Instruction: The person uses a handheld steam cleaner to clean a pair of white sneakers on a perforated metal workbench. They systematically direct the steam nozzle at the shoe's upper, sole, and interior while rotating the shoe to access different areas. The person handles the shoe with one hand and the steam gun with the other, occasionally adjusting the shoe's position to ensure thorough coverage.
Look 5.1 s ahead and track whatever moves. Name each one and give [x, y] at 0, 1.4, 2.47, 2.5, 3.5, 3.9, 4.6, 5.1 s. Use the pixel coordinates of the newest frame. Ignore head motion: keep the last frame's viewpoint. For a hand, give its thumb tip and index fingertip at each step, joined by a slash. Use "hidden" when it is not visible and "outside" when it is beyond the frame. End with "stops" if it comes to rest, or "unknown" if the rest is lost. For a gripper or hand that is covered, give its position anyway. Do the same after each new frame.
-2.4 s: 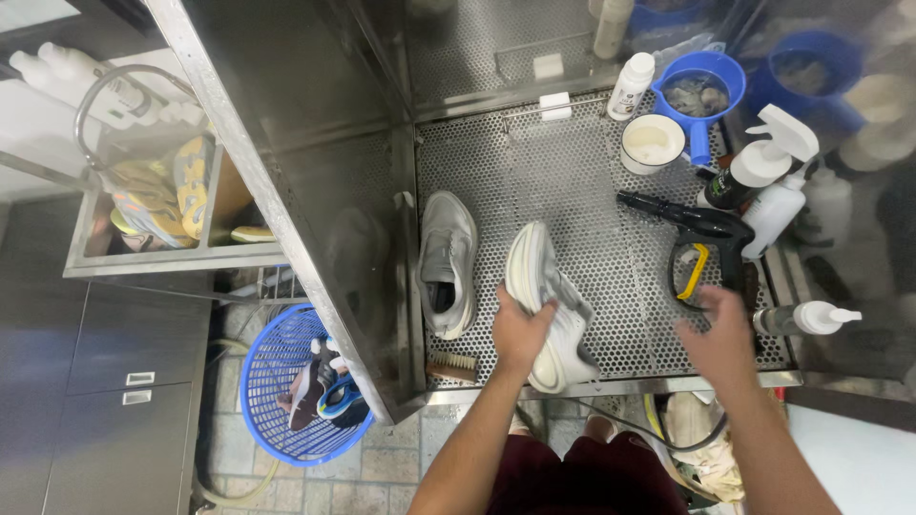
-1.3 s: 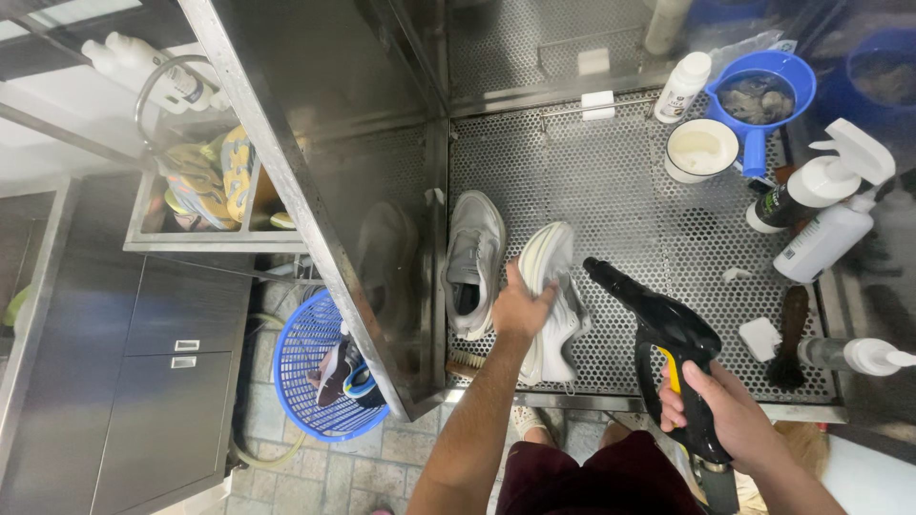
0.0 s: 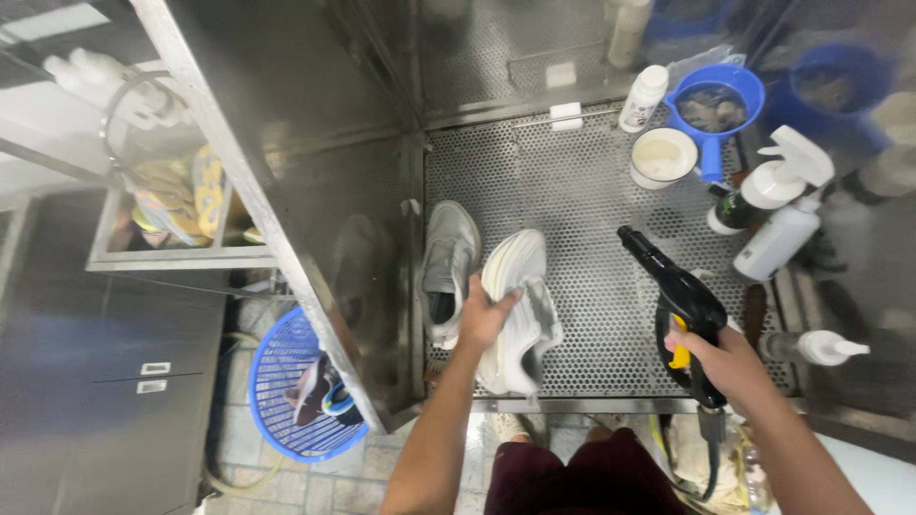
white sneaker: [518, 312] [471, 308] [458, 294] stops
white sneaker: [449, 272] [581, 274] [583, 283] [584, 280] [569, 223] [567, 230] stops
black steam gun with yellow trigger: [687, 298] [699, 252] [734, 257] [732, 257] [708, 439] [685, 417] [673, 426] [672, 425]
left hand: [519, 289]/[492, 269] [439, 286]/[425, 294] [605, 337]/[591, 320] [596, 333]/[583, 315] [556, 252]/[569, 256] [557, 260]/[568, 260] [552, 262]/[565, 259] [551, 265]/[560, 263]
right hand: [675, 333]/[673, 335] [586, 355]/[602, 324] [711, 325]/[746, 302] [713, 322]/[750, 303] [695, 481]/[704, 468] [674, 457]/[684, 461] [656, 456]/[669, 468] [654, 456]/[665, 467]

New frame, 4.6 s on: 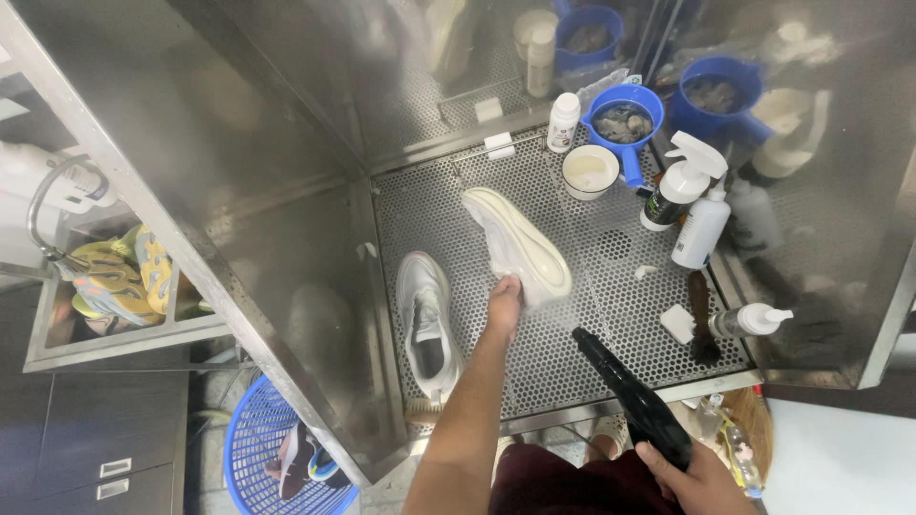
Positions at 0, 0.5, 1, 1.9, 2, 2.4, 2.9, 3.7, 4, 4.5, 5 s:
white sneaker: [520, 248] [517, 250] [516, 253] [525, 265] stops
black steam gun with yellow trigger: [647, 412] [645, 411] [647, 406] [655, 411] [654, 412] [658, 407] [640, 394] [614, 373] [612, 369] [610, 373] [604, 357]
left hand: [514, 279]/[526, 274] [514, 281]/[522, 278] [509, 280]/[515, 279] [503, 293]/[522, 293] [503, 293]/[525, 295] [500, 296]/[506, 286] [509, 294]/[498, 276] [529, 306]/[497, 280] [531, 308]/[496, 282] [533, 313]/[500, 279] [538, 312]/[497, 283]
right hand: [639, 445]/[653, 454] [637, 445]/[650, 453] [639, 441]/[646, 433] [656, 459]/[668, 454] [657, 464]/[670, 457] [661, 462]/[673, 458] [643, 439]/[656, 422] [609, 414]/[624, 422] [608, 408]/[622, 420] [606, 412]/[623, 419] [598, 396]/[619, 409]

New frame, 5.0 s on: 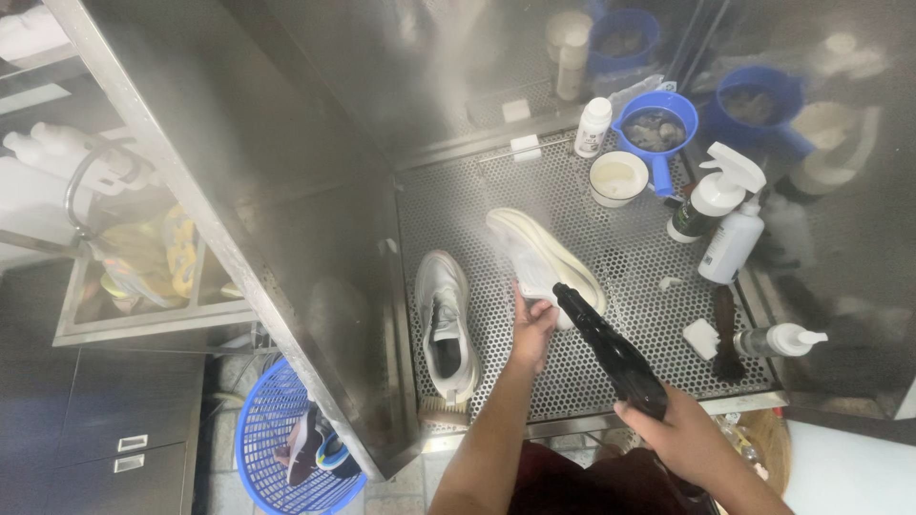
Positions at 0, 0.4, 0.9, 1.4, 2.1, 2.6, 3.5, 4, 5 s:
white sneaker: [544, 266] [542, 276] [554, 290] [560, 295] [558, 295] [561, 296] [541, 292] [561, 306] [555, 306]
black steam gun with yellow trigger: [625, 366] [660, 388] [706, 387] [741, 388] [744, 367] [753, 356] [725, 404] [725, 407] [706, 410]
left hand: [556, 316]/[516, 285] [552, 317]/[512, 280] [576, 345]/[560, 312] [580, 325]/[557, 282] [576, 323]/[562, 286] [577, 323]/[571, 287] [540, 313]/[526, 287] [560, 319]/[575, 285] [559, 322]/[568, 297]
right hand: [616, 405]/[637, 420] [649, 430]/[660, 433] [701, 426]/[718, 455] [735, 420]/[749, 439] [735, 399]/[756, 421] [744, 389]/[755, 412] [718, 444]/[732, 433] [718, 451]/[725, 448] [704, 449]/[713, 444]

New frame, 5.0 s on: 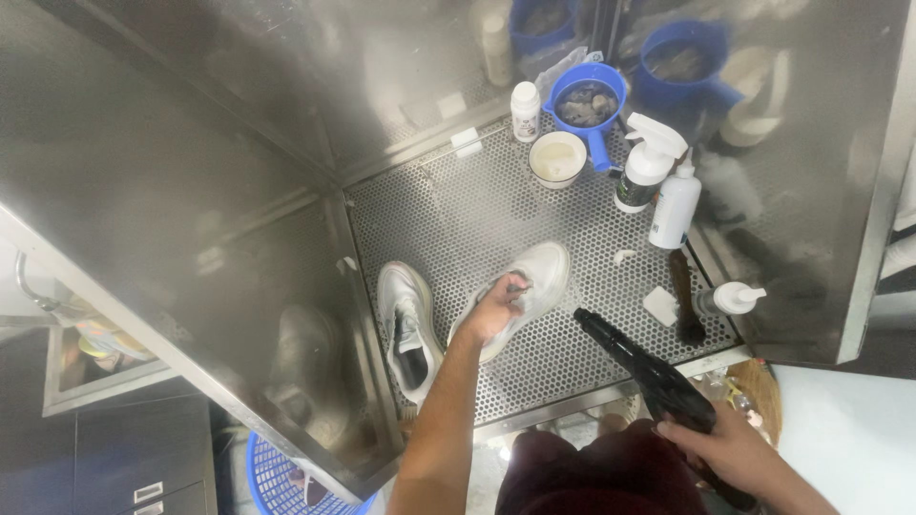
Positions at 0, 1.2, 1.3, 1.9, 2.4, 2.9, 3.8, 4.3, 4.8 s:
white sneaker: [514, 299] [515, 299] [514, 299] [513, 298] [515, 296] [509, 300] [499, 274] stops
black steam gun with yellow trigger: [663, 383] [657, 380] [656, 381] [669, 357] [660, 358] [679, 382] [671, 363] [647, 356] [646, 360]
left hand: [519, 314]/[525, 288] [521, 314]/[516, 294] [521, 314]/[516, 294] [524, 315]/[519, 295] [528, 310]/[522, 295] [488, 288]/[488, 275] [509, 283]/[491, 242] stops
right hand: [663, 424]/[674, 415] [647, 420]/[662, 425] [648, 421]/[662, 426] [663, 399]/[680, 421] [652, 397]/[668, 411] [672, 422]/[678, 418] [662, 404]/[677, 410] [637, 398]/[657, 408] [637, 398]/[654, 408]

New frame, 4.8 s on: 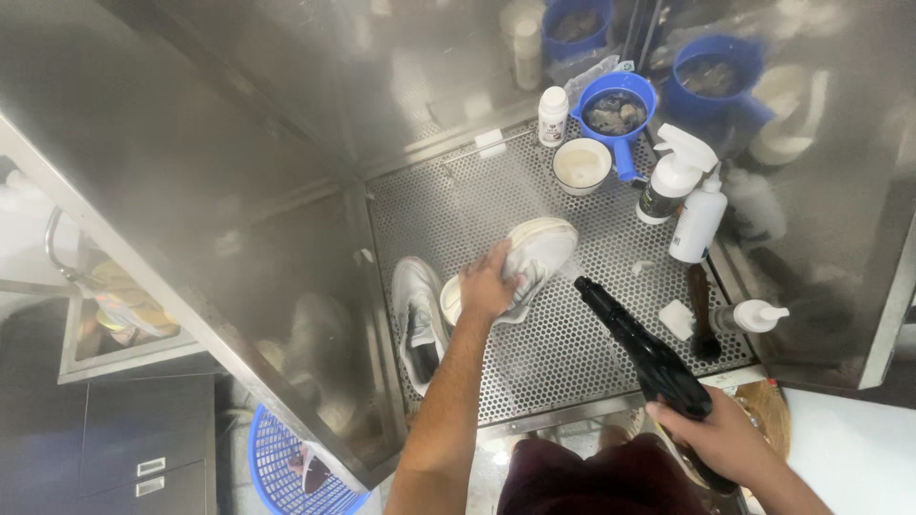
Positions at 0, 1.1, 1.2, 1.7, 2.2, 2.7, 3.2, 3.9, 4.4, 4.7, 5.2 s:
white sneaker: [512, 270] [513, 273] [513, 273] [513, 273] [520, 274] [516, 286] [515, 287] [510, 295] [532, 272] [528, 276] [503, 238]
black steam gun with yellow trigger: [660, 368] [691, 397] [688, 398] [680, 409] [701, 394] [667, 384] [658, 379] [699, 396] [709, 406] [700, 399] [681, 385]
left hand: [523, 279]/[507, 241] [495, 275]/[470, 275] [519, 286]/[494, 270] [580, 331]/[552, 288] [562, 306]/[540, 262] [572, 300]/[529, 262] [572, 300]/[528, 260] [532, 307]/[543, 291] [560, 292]/[557, 268] [561, 303]/[507, 297] [508, 273]/[474, 252]
right hand: [649, 405]/[665, 416] [683, 439]/[694, 435] [681, 442]/[692, 439] [677, 453]/[691, 444] [695, 438]/[706, 439] [651, 423]/[671, 431] [640, 416]/[668, 434] [687, 438]/[698, 434] [701, 447]/[713, 447] [693, 439]/[705, 439] [672, 423]/[690, 433]

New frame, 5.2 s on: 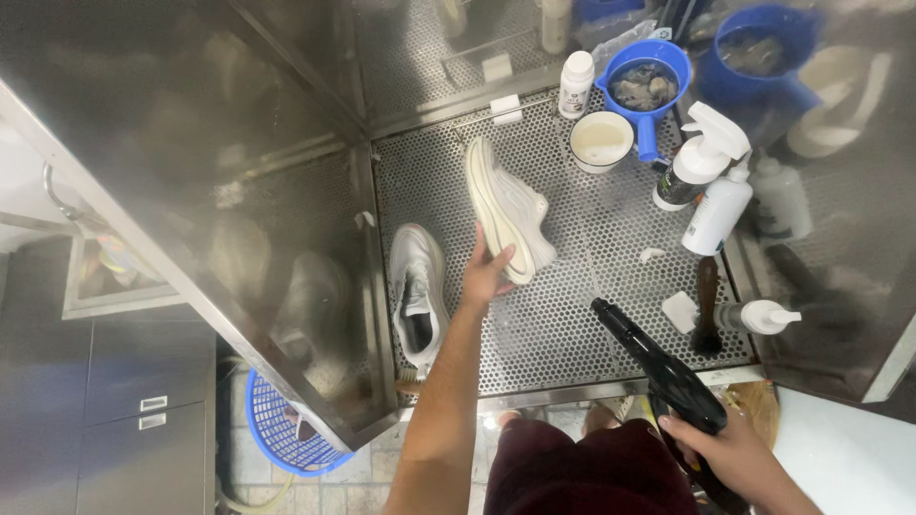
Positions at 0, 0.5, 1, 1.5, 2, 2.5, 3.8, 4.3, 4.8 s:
white sneaker: [508, 212] [509, 210] [507, 210] [508, 208] [508, 210] [508, 209] [508, 261] stops
black steam gun with yellow trigger: [676, 381] [665, 366] [662, 372] [666, 361] [658, 359] [658, 348] [677, 404] [652, 379] [645, 369]
left hand: [510, 250]/[476, 225] [513, 250]/[478, 224] [511, 248]/[478, 223] [512, 248]/[478, 223] [512, 251]/[478, 226] [512, 249]/[479, 226] [517, 304]/[474, 257] [518, 307]/[485, 254] [515, 308]/[484, 255]
right hand: [662, 418]/[678, 429] [651, 404]/[665, 414] [649, 405]/[666, 419] [651, 399]/[665, 409] [644, 394]/[659, 410] [642, 385]/[654, 399] [653, 445]/[672, 446] [631, 414]/[653, 426] [625, 402]/[644, 420]

